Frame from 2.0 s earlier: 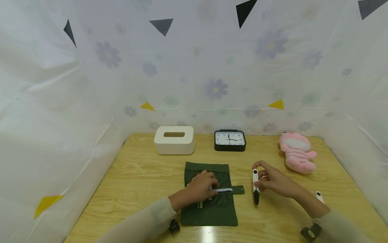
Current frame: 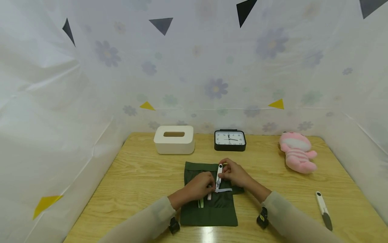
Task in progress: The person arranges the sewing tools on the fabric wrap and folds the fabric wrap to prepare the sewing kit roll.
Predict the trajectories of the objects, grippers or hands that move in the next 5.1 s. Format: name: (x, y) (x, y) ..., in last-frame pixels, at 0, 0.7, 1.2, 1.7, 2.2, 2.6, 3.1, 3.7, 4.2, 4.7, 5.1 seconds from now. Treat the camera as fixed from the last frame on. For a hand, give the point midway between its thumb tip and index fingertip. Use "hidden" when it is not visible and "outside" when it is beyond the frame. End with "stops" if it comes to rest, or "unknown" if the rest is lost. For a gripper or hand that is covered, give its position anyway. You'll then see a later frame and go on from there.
white thread snips with dark cap: (218, 179) (217, 185) (217, 189) (217, 195) (218, 197) (218, 200) stops
right hand: (220, 169) (217, 176) (216, 180) (218, 182) (218, 184) (218, 188) (218, 188) (218, 184) (229, 182) (251, 182) (275, 184)

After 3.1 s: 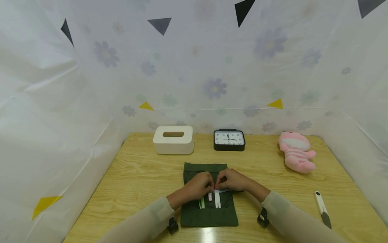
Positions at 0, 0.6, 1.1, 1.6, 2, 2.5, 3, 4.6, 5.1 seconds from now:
white thread snips with dark cap: (323, 210) (323, 210) (323, 210) (323, 210) (323, 210) (323, 210) (323, 210) (311, 203) (278, 196)
left hand: (215, 191) (216, 190) (216, 191) (216, 191) (216, 191) (216, 191) (216, 191) (225, 190) (225, 193)
right hand: (217, 188) (217, 184) (228, 182) (250, 181) (274, 184) (309, 188) (320, 196) (315, 190) (282, 183)

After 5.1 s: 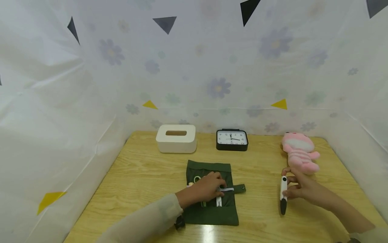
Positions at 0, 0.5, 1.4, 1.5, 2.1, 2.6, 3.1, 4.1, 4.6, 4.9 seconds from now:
white thread snips with dark cap: (284, 194) (248, 179) (232, 174) (231, 175) (230, 182) (229, 185) (229, 186) (229, 189) (229, 193) (228, 196)
right hand: (285, 183) (251, 168) (234, 163) (233, 165) (230, 170) (229, 174) (229, 176) (230, 178) (230, 181) (230, 183)

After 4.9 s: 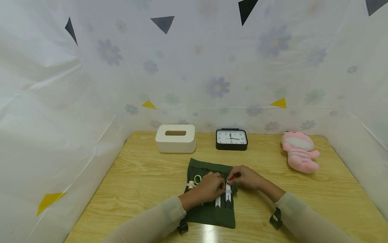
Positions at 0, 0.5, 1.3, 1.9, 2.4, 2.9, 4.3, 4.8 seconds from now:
left hand: (227, 192) (227, 192) (227, 192) (226, 192) (215, 178) (198, 164) (194, 169) (190, 171)
right hand: (230, 183) (230, 185) (230, 186) (229, 180) (236, 182) (232, 210) (233, 217) (237, 214)

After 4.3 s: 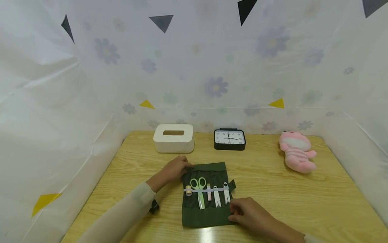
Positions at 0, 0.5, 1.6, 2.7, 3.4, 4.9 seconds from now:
white thread snips with dark cap: (217, 199) (218, 198) (226, 180) (226, 172) stops
white thread snips with dark cap: (227, 195) (227, 193) (227, 171) (224, 164) stops
dark green fabric wrap: (207, 193) (207, 194) (215, 187) (219, 180) stops
left hand: (192, 169) (188, 171) (188, 192) (195, 195) (196, 195) (200, 197)
right hand: (231, 217) (235, 214) (244, 178) (241, 165) (241, 164) (240, 198)

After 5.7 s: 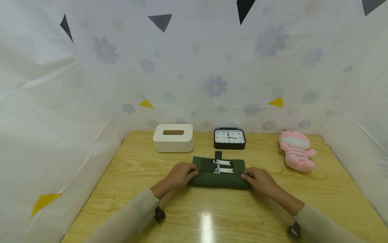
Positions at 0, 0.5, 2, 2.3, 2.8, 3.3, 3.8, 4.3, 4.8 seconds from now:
dark green fabric wrap: (219, 174) (219, 174) (219, 173) (219, 170) (220, 168) stops
left hand: (200, 174) (201, 176) (200, 178) (201, 174) (202, 163) (203, 158) (204, 158) (216, 158) (216, 158)
right hand: (243, 178) (241, 177) (241, 179) (242, 173) (240, 164) stops

